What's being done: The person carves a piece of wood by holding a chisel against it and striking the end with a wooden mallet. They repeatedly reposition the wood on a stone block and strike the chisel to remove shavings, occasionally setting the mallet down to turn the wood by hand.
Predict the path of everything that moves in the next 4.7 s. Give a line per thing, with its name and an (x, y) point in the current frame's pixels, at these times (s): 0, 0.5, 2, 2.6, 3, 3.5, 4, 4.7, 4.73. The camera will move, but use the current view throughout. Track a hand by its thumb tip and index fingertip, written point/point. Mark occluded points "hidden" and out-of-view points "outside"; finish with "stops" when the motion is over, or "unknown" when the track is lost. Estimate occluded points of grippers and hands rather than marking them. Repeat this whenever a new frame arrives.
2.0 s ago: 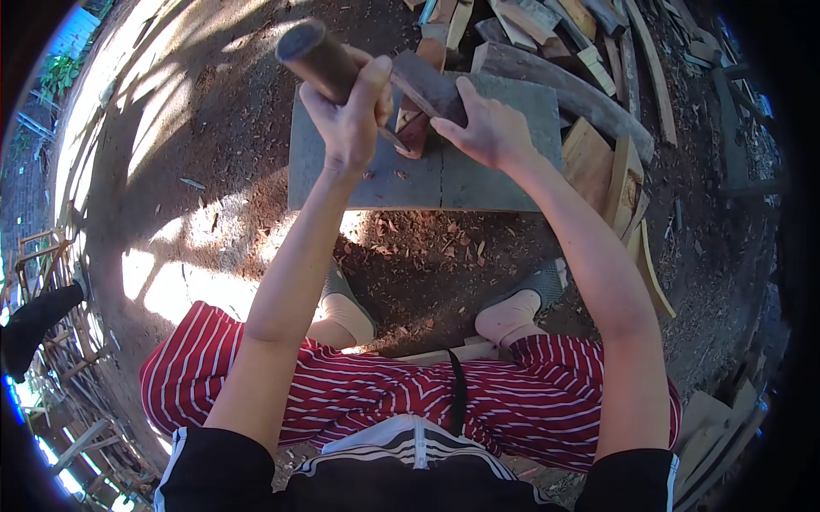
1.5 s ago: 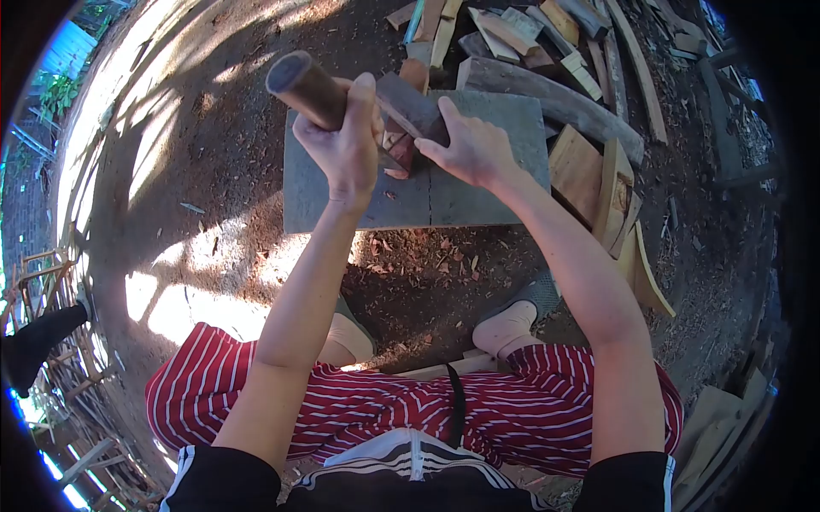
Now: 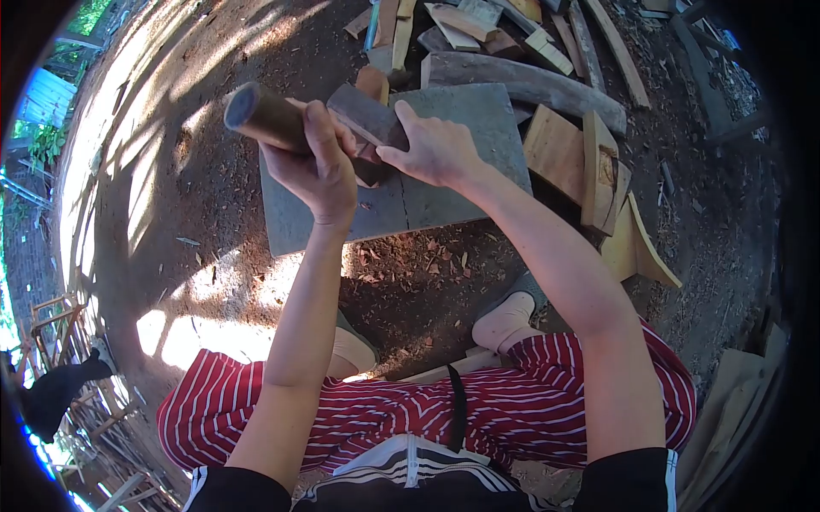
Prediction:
wooden-handled chisel: (302, 132) (308, 131) hidden (296, 151) (284, 152) (300, 164) (319, 153) hidden hidden
dark wooden block mallet: (372, 120) (371, 120) (279, 65) (341, 86) (368, 115) (366, 121) (387, 93) (281, 119) (295, 136)
left hand: (314, 100)/(309, 112) (321, 100)/(312, 110) (375, 136)/(347, 120) (297, 107)/(289, 113) (302, 113)/(305, 134) (323, 133)/(318, 142) (345, 129)/(336, 137) (326, 116)/(329, 120) (339, 116)/(333, 120)
right hand: (387, 154)/(408, 117) (383, 154)/(406, 113) (325, 182)/(348, 84) (358, 164)/(382, 90) (378, 149)/(399, 106) (382, 153)/(397, 113) (332, 66)/(368, 34) (323, 190)/(336, 111) (327, 172)/(341, 97)

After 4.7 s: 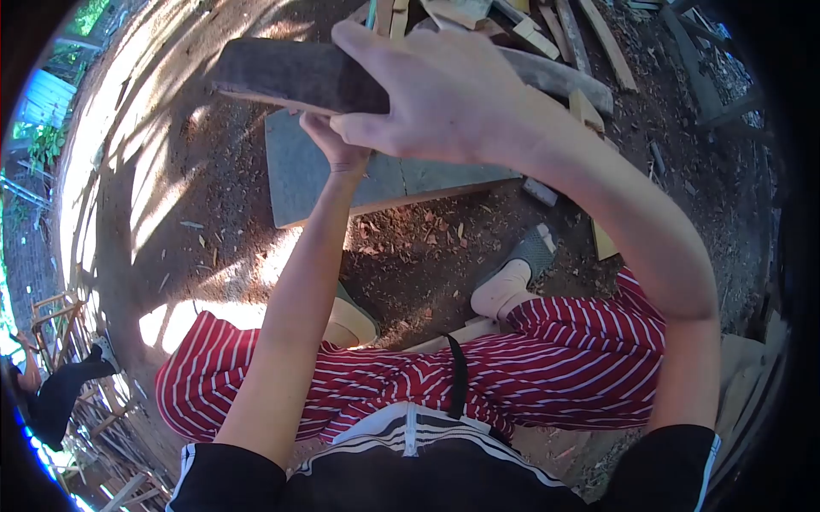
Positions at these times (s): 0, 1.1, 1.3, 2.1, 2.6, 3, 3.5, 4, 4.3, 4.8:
wooden-handled chisel: hidden (306, 98) (315, 109) (330, 103) (303, 111) (280, 118) (314, 104) (299, 109) (288, 112) (273, 118)
dark wooden block mallet: (314, 77) (376, 96) (373, 94) (324, 2) (267, 51) (358, 79) (376, 99) (289, 66) (279, 73) (452, 81)
left hand: (343, 88)/(336, 93) (334, 73)/(325, 83) (342, 87)/(332, 95) (348, 93)/(337, 97) (346, 101)/(340, 97) (301, 90)/(296, 99) (342, 85)/(334, 93) (351, 110)/(342, 114) (356, 106)/(315, 99) (295, 86)/(290, 101)
right hand: (339, 102)/(350, 51) (391, 124)/(406, 96) (389, 124)/(405, 93) (321, 68)/(342, 18) (308, 101)/(318, 39) (368, 109)/(386, 71) (386, 128)/(405, 94) (323, 106)/(350, 57) (308, 85)/(357, 47) (454, 118)/(480, 93)

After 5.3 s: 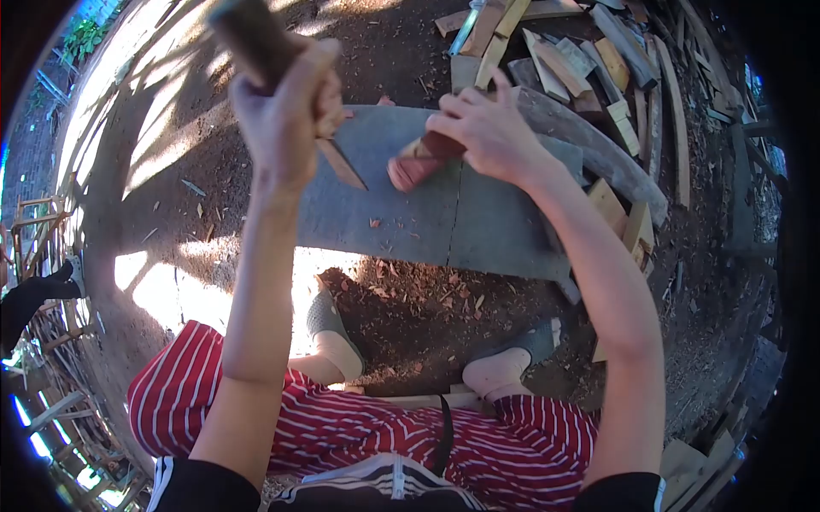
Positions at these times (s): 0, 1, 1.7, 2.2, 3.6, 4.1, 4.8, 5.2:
wooden-handled chisel: (292, 87) (191, 109) (152, 191) (332, 176) (489, 156) (485, 164) (404, 176) (355, 183)
dark wooden block mallet: (564, 164) (564, 164) (564, 164) (564, 164) (623, 222) (677, 184) (487, 180) (484, 186)
reddish wood piece being carved: (436, 147) (435, 203) (438, 182) (458, 164) (493, 347) stops
left hand: (331, 46)/(329, 59) (203, 28)/(222, 74) (154, 122)/(163, 138) (382, 147)/(368, 162) (528, 156)/(509, 156) (523, 170)/(504, 166) (452, 160)/(432, 159) (385, 145)/(370, 157)
right hand: (465, 143)/(437, 117) (464, 232)/(453, 184) (471, 195)/(442, 162) (480, 175)/(445, 161) (723, 309)/(730, 136) (626, 309)/(684, 96) (489, 212)/(510, 154) unknown

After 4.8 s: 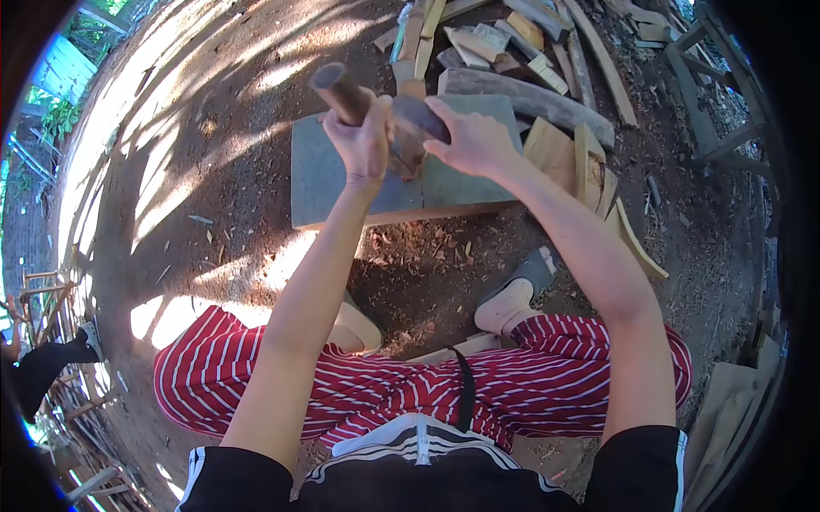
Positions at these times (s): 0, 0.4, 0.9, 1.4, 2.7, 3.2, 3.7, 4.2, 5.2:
wooden-handled chisel: (360, 115) (330, 125) (375, 119) (370, 106) hidden (397, 113) (386, 126) hidden hidden
dark wooden block mallet: (425, 120) (427, 129) (429, 138) (428, 137) (419, 77) (507, 47) (430, 44) (442, 82) (441, 82)
left hand: (386, 97)/(374, 101) (343, 97)/(336, 107) (403, 104)/(395, 110) (401, 89)/(391, 95) (415, 104)/(402, 106) (421, 111)/(407, 108) (416, 117)/(395, 126) (408, 134)/(398, 131) (409, 123)/(389, 130)

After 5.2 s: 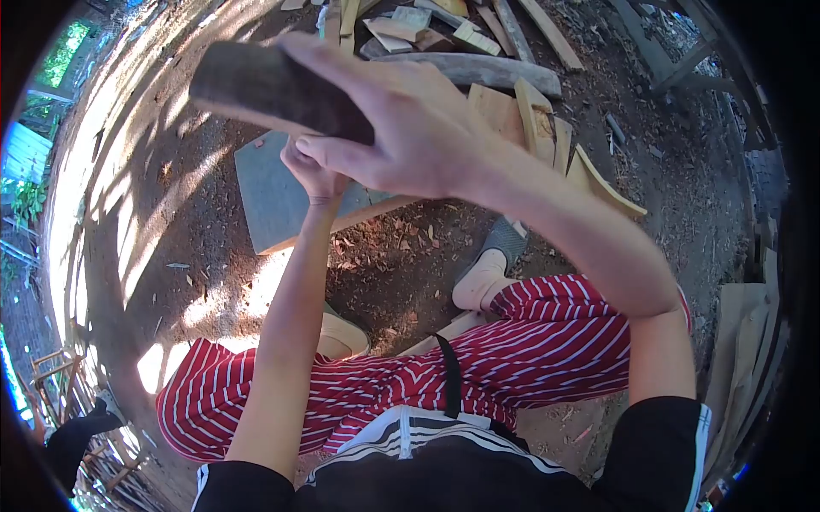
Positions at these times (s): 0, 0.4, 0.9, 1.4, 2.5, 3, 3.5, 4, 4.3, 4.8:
wooden-handled chisel: hidden (279, 145) (289, 144) (282, 150) (294, 149) (285, 151) (276, 153) (267, 155) (287, 147) (318, 160)
dark wooden block mallet: (292, 95) (338, 82) (348, 132) (345, 132) outside (276, 99) (274, 97) (349, 134) (351, 133) (393, 104)
left hand: (331, 128)/(316, 139) (302, 125)/(297, 136) (309, 117)/(305, 129) (298, 121)/(292, 131) (315, 123)/(304, 129) (295, 131)/(298, 140) (308, 129)/(296, 135) (286, 131)/(279, 138) (311, 129)/(307, 136) (359, 143)/(344, 113)
right hand: (328, 155)/(304, 63) (340, 118)/(353, 63) (361, 158)/(354, 112) (357, 157)/(356, 111) (271, 56)/outside (299, 141)/(289, 76) (296, 132)/(288, 52) (361, 158)/(354, 112) (364, 158)/(359, 112) (398, 132)/(403, 94)

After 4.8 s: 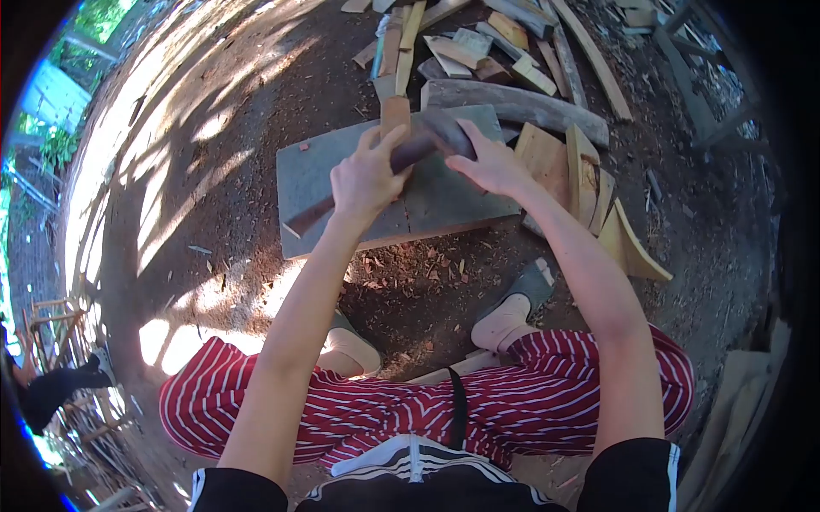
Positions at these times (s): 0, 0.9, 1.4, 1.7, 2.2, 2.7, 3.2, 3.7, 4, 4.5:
wooden-handled chisel: (365, 179) (340, 194) (322, 159) (326, 162) (326, 178) (330, 172) (300, 132) (306, 139) (298, 146) (306, 140)
dark wooden block mallet: (448, 134) (456, 157) stops
reddish wood piece being carved: (395, 134) (362, 151) (349, 154) (349, 156) (356, 164) (346, 160) stops
left hand: (409, 169)/(399, 135) (352, 145)/(352, 153) (348, 154)/(323, 132) (363, 147)/(335, 115) (354, 154)/(339, 129) (364, 164)/(326, 152) (316, 87)/(313, 101) (292, 117)/(288, 120) (285, 99)/(270, 109) (308, 94)/(311, 121)
right hand: (450, 164)/(459, 124) (464, 184)/(469, 137) stops

